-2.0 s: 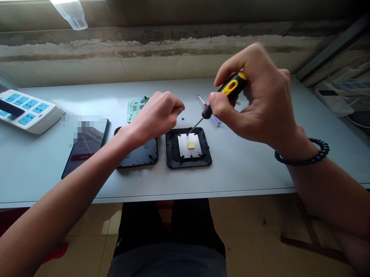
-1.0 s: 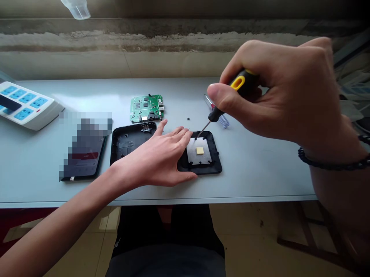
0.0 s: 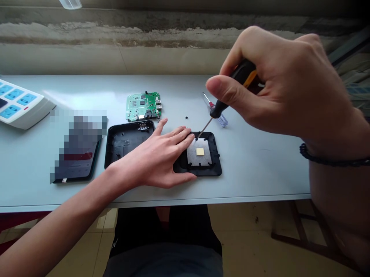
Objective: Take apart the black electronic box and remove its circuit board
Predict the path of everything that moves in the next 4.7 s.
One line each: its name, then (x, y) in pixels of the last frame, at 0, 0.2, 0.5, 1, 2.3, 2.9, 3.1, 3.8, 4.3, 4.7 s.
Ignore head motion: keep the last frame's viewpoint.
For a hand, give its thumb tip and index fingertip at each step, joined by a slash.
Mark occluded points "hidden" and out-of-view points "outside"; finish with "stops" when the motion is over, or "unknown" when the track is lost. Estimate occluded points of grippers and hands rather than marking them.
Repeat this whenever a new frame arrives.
right hand: (206, 82)/(232, 83) (209, 92)/(229, 89) (212, 98)/(225, 91) (208, 87)/(233, 84) (216, 84)/(237, 81) (217, 78)/(238, 85) (222, 86)/(237, 82) (219, 100)/(231, 85) (223, 85)/(237, 84) (219, 82)/(235, 85)

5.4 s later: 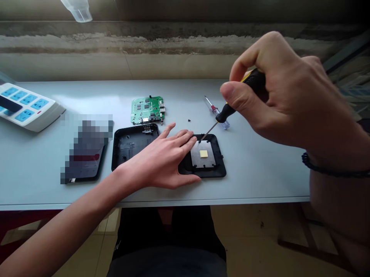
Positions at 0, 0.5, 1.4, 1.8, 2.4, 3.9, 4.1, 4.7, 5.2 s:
black and yellow screwdriver: (233, 102) (232, 102) (234, 103) (235, 103) (236, 104) (235, 101) (236, 105) (237, 104) (242, 104)
right hand: (220, 91)/(238, 86) (224, 83)/(241, 85) (229, 94)/(237, 89) (230, 103)/(234, 93) (229, 100)/(242, 91) (236, 84)/(251, 90) (233, 92)/(240, 88) (233, 86)/(249, 93) (233, 93)/(248, 93)

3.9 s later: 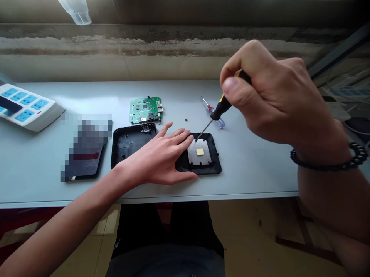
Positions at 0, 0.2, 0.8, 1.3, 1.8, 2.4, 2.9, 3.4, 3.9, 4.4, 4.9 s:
black and yellow screwdriver: (226, 101) (227, 104) (228, 103) (233, 103) (235, 103) (253, 98) (261, 82) (257, 90) (248, 117) (235, 124) (234, 129)
small black screw: (196, 140) (196, 140) (196, 140) (198, 141) (198, 139) (196, 135) (193, 128) (191, 121) stops
left hand: (197, 175)/(194, 145) (197, 176)/(194, 144) (197, 175)/(194, 144) (200, 171)/(194, 143) (195, 139)/(195, 147) (193, 133)/(188, 143) (183, 122)/(187, 126) (179, 116)/(185, 120) (194, 132)/(205, 122) (195, 157)/(205, 145) (189, 144)/(196, 142)
right hand: (226, 85)/(240, 90) (224, 92)/(230, 89) (224, 87)/(239, 93) (225, 93)/(238, 93) (234, 94)/(241, 93) (257, 90)/(261, 87) (277, 65)/(284, 69) (269, 74)/(269, 77) (250, 109)/(246, 109) (239, 116)/(239, 116) (237, 118)/(235, 121)

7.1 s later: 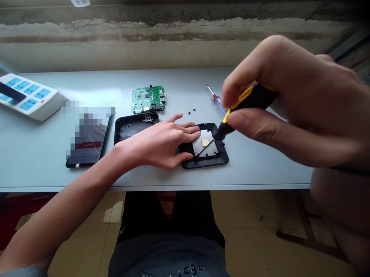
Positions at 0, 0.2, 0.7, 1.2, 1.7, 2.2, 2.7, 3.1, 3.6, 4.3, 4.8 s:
black and yellow screwdriver: (238, 112) (235, 112) (239, 116) (236, 113) (238, 108) (230, 110) (234, 114) (235, 112) (229, 114) hidden hidden
left hand: (191, 155)/(198, 149) (189, 154)/(197, 150) (190, 154)/(193, 153) (189, 154)/(197, 150) (189, 154)/(204, 142) (190, 155)/(204, 143) (189, 155)/(200, 149) (190, 155)/(202, 146) (190, 155)/(200, 150) stops
right hand: (224, 116)/(218, 104) (212, 119)/(226, 107) (228, 124)/(237, 111) (222, 111)/(236, 98) (216, 112)/(231, 101) (219, 109)/(230, 107) (223, 111)/(228, 107) (227, 106)/(228, 102) (231, 120)/(224, 115) unknown

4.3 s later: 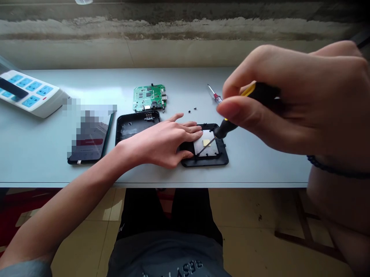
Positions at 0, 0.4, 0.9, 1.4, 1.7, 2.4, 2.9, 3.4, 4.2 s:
black and yellow screwdriver: hidden hidden (237, 114) (244, 115) (248, 114) (242, 113) (243, 113) (244, 112) (238, 110)
left hand: (191, 153)/(199, 149) (191, 153)/(200, 148) (192, 153)/(195, 151) (191, 153)/(201, 146) (191, 153)/(203, 145) (191, 153)/(202, 146) (190, 154)/(201, 147) (190, 153)/(204, 143) (190, 154)/(198, 149)

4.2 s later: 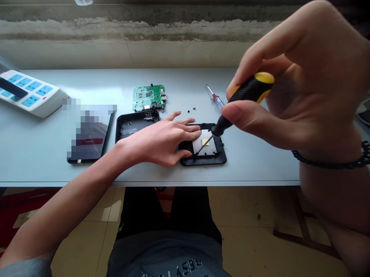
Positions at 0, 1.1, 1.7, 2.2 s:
left hand: (189, 153)/(197, 148) (196, 153)/(199, 160) stops
right hand: (213, 128)/(242, 98) (213, 120)/(230, 102) (231, 113)/(232, 97) (228, 122)/(227, 103)

